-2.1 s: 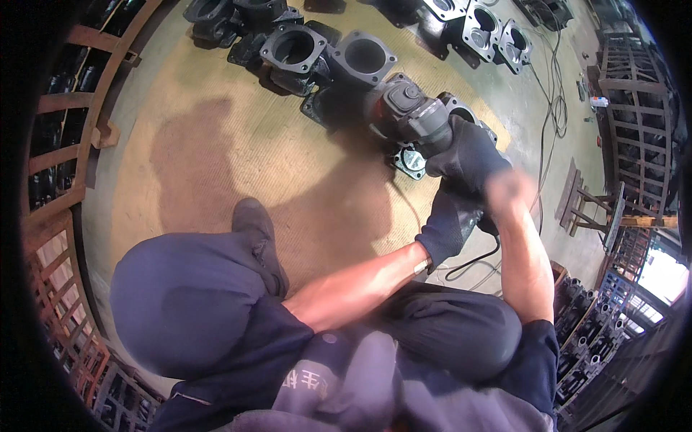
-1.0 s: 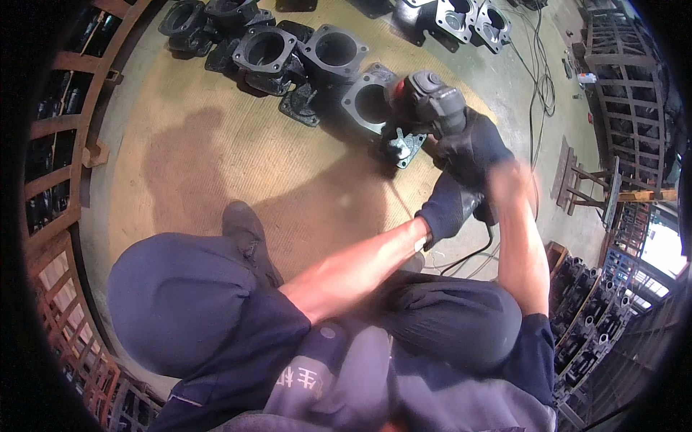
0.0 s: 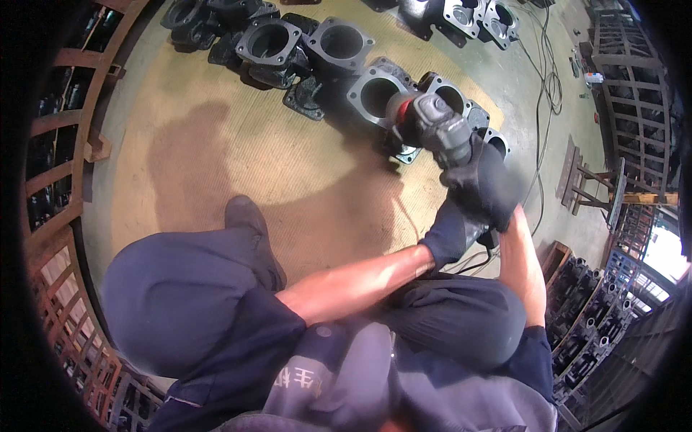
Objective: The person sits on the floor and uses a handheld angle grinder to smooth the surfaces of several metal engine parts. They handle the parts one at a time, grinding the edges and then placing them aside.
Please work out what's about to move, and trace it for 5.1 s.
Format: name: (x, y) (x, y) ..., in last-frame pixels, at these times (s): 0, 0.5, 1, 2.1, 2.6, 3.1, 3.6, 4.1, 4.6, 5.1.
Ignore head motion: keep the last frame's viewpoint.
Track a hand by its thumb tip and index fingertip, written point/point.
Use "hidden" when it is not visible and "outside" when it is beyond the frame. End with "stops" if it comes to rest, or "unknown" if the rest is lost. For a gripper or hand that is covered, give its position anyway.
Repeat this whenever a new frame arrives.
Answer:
grey and red corded angle grinder: (447, 135) (430, 164) (412, 104) (425, 56) (398, 35) (380, 29) (382, 31) (375, 43) (380, 24) (372, 38)
left hand: (500, 207)/(501, 184) (478, 231)/(478, 208) (482, 174)/(472, 148) (491, 128)/(487, 111) (475, 109)/(461, 87) (459, 91)/(462, 77) (467, 99)/(458, 77) (470, 109)/(455, 86) (456, 94)/(457, 79) (468, 116)/(455, 99)
right hand: (447, 177)/(446, 152) (433, 206)/(429, 170) (415, 150)/(421, 123) (432, 96)/(435, 70) (410, 74)/(406, 52) (389, 64)/(387, 44) (393, 59)/(396, 45) (385, 79)/(388, 57) (386, 58)/(389, 40) (382, 76)/(385, 52)

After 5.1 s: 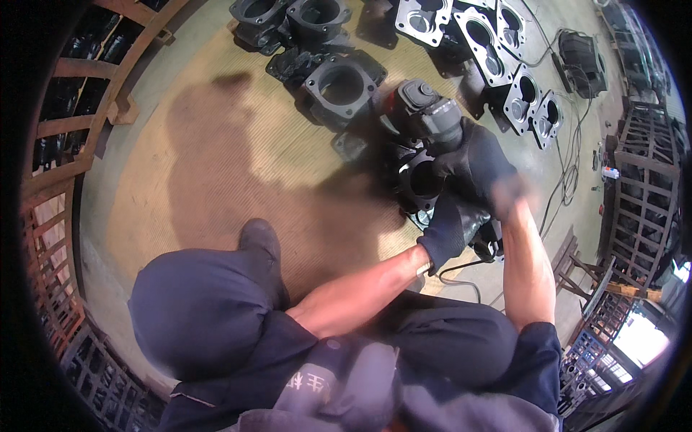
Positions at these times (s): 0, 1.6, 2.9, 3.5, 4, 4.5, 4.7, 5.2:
grey and red corded angle grinder: (436, 119) (457, 167) (459, 147) (466, 128) (473, 130) (473, 167) (476, 145) (457, 174)
left hand: (493, 218)/(486, 196) (502, 242)/(499, 213) (499, 228)/(499, 203) (502, 214)/(510, 196) (504, 210)/(505, 192) (505, 238)/(511, 224) (496, 221)/(502, 212) (491, 244)/(491, 224)
right hand: (436, 166)/(443, 136) (454, 207)/(467, 179) (461, 189)/(467, 163) (464, 176)/(466, 148) (465, 179)/(468, 155) (467, 208)/(473, 184) (468, 192)/(470, 167) (455, 214)/(461, 184)

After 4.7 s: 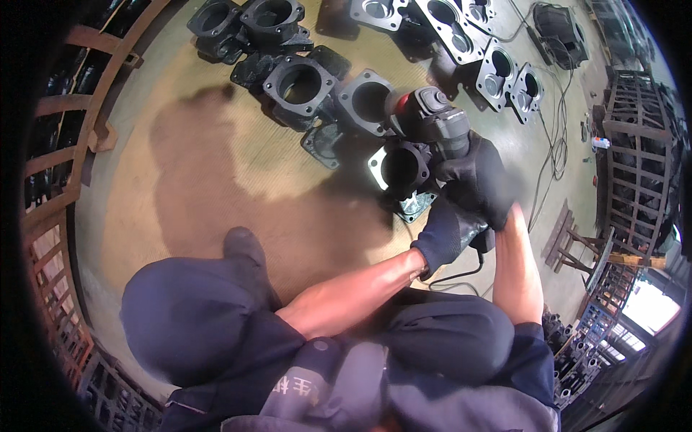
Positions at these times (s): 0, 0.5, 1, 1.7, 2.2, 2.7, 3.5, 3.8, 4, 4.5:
grey and red corded angle grinder: (447, 126) (431, 158) (426, 161) (444, 148) (431, 160) (421, 113) (441, 119) (406, 91) (402, 78) (422, 79)
left hand: (478, 202)/(484, 193) (476, 227)/(474, 206) (478, 226)/(480, 207) (484, 215)/(489, 198) (481, 215)/(483, 198) (480, 196)/(476, 175) (478, 196)/(482, 184) (464, 183)/(459, 159) (454, 160)/(457, 146) (473, 161)/(477, 145)
right hand: (442, 176)/(443, 149) (430, 201)/(434, 169) (432, 206)/(436, 173) (441, 194)/(444, 165) (439, 197)/(442, 165) (424, 162)/(428, 136) (431, 165)/(439, 143) (398, 130)/(408, 112) (411, 139)/(405, 111) (432, 134)/(429, 110)

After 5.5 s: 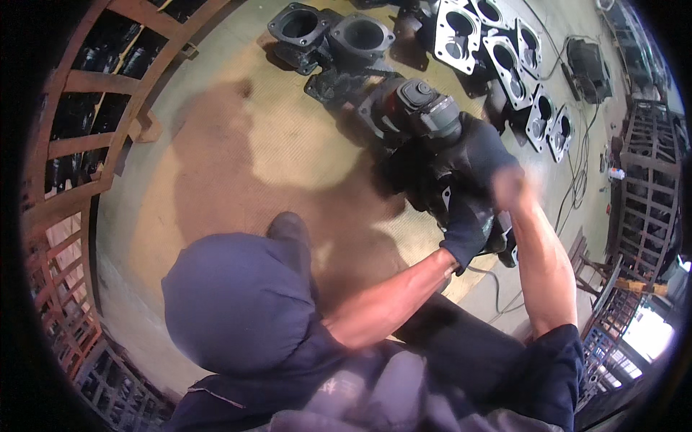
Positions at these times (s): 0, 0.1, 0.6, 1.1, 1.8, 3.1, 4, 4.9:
grey and red corded angle grinder: (436, 116) (442, 113) (430, 105) (431, 104) (435, 114) (428, 137) (446, 154) (472, 147)
left hand: (490, 185)/(488, 172) (493, 187)/(488, 170) (496, 189)/(489, 169) (500, 193)/(495, 172) (504, 196)/(497, 174) (505, 214)/(502, 194) (509, 225)/(507, 202) (528, 221)/(517, 194)
right hand: (443, 150)/(449, 132) (440, 146)/(448, 131) (434, 142)/(440, 126) (437, 143)/(441, 123) (444, 159)/(443, 130) (446, 177)/(446, 148) (462, 201)/(464, 169) (474, 191)/(479, 163)

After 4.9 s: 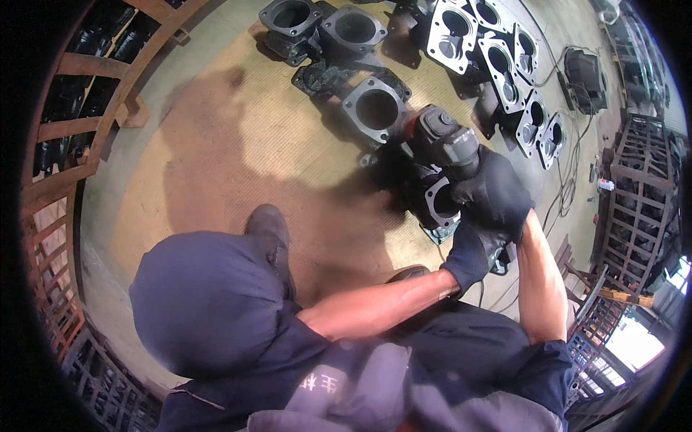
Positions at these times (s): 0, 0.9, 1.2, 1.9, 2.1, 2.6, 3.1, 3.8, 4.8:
grey and red corded angle grinder: (455, 146) (467, 135) (445, 106) (439, 155) (460, 134) (441, 165) (596, 103) outside (485, 124)
left hand: (511, 223)/(501, 195) (506, 211)/(506, 195) (494, 201)/(495, 177) (498, 227)/(491, 205) (506, 216)/(502, 193) (498, 232)/(491, 209) (577, 219)/(583, 177) (498, 124)/(507, 119) (518, 206)/(521, 186)
right hand: (455, 190)/(461, 162) (462, 173)/(460, 146) (446, 144)/(449, 129) (441, 198)/(447, 168) (460, 173)/(463, 149) (447, 205)/(451, 174) (551, 144)/(552, 125) (480, 49)/(468, 43) (477, 161)/(479, 130)

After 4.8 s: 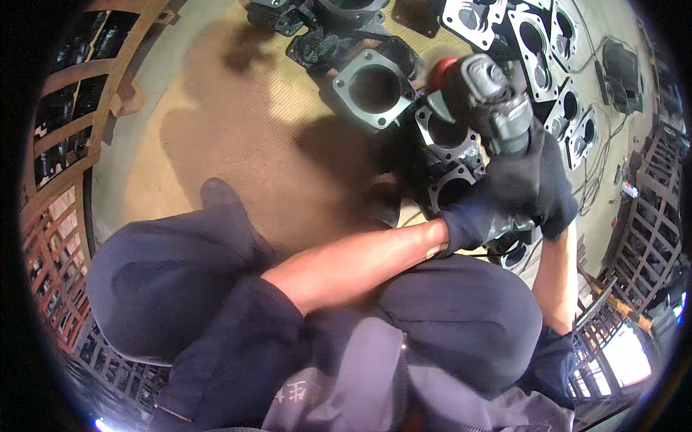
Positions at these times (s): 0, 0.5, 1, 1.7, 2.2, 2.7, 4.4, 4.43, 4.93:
grey and red corded angle grinder: (501, 112) (462, 154) (450, 149) (465, 154) (461, 161) (477, 133) (385, 20) (385, 16) outside
left hand: (528, 210)/(536, 188) (493, 237)/(504, 217) (489, 245)/(497, 225) (495, 240)/(504, 221) (492, 244)/(499, 223) (507, 226)/(517, 204) (466, 129)/(473, 126) (465, 126)/(473, 126) (463, 86)/(473, 87)
right hand: (485, 160)/(492, 121) (455, 201)/(468, 161) (450, 197)/(462, 156) (456, 203)/(473, 161) (450, 213)/(468, 169) (467, 182)/(476, 146) (382, 58)/(391, 35) (380, 54)/(390, 33) (398, 33)/(405, 17)

